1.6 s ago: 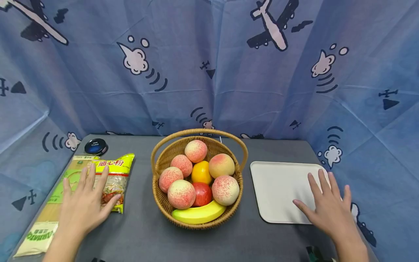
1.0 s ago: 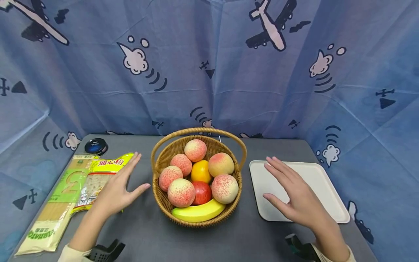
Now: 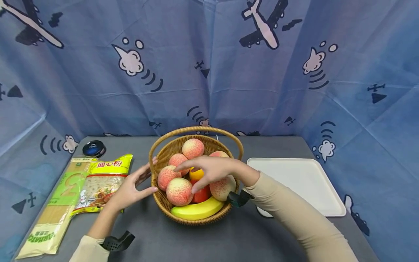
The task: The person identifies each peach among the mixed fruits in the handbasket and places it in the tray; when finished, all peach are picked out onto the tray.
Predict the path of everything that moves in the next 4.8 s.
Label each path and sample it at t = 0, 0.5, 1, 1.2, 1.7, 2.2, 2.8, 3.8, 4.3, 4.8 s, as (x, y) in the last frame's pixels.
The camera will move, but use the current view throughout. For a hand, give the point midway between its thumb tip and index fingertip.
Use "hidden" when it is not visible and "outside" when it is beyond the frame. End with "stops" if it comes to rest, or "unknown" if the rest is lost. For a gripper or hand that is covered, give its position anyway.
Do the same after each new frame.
pink speckled peach: (179, 191) (179, 191) (179, 193) (179, 193) (179, 190) (186, 183) (232, 172) (265, 165) (261, 165) (261, 164)
right hand: (190, 181) (186, 191) (186, 192) (185, 192) (185, 191) (193, 181) (241, 170) (274, 163) (270, 162) (271, 162)

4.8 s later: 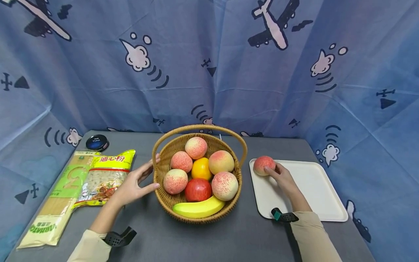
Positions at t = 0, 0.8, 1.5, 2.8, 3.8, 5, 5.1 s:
pink speckled peach: (225, 186) (225, 186) (225, 186) (224, 187) (227, 182) (285, 172) (287, 172)
right hand: (274, 163) (281, 160) (260, 172) (227, 185) (231, 180) (292, 169) (293, 168)

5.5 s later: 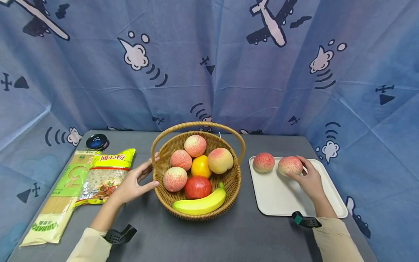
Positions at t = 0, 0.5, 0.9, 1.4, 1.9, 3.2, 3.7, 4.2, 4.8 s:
right hand: (298, 162) (297, 160) (298, 161) (299, 162) (303, 159) (218, 166) (182, 166) (178, 179) (180, 181)

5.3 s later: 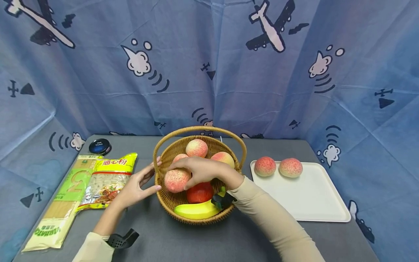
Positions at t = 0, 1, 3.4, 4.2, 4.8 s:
pink speckled peach: (177, 180) (242, 172) (318, 170) stops
right hand: (183, 180) (253, 172) (330, 172) (324, 172) (269, 172)

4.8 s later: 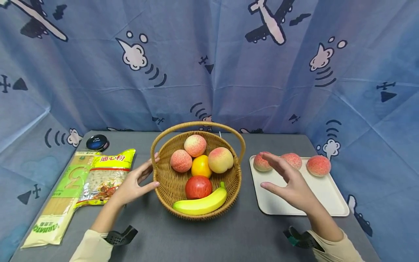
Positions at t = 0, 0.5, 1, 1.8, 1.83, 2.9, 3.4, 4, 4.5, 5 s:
pink speckled peach: (195, 145) (195, 145) (195, 145) (194, 145) (194, 145) (192, 147) (189, 145) (190, 149) (219, 165) (260, 172)
right hand: (269, 168) (223, 156) (201, 137) (201, 138) (201, 139) (198, 144) (195, 144) (195, 147) (225, 163) (266, 170)

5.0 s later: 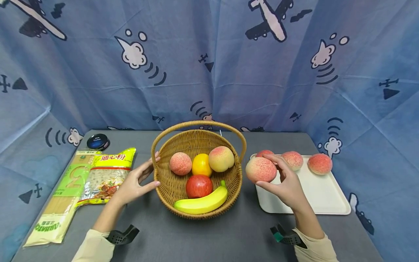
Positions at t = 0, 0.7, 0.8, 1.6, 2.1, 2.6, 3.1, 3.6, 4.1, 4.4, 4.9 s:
pink speckled peach: (261, 171) (272, 190) stops
right hand: (266, 169) (276, 187) (276, 187) (278, 187) (279, 181) (247, 174) (203, 150) (185, 153) (187, 160) stops

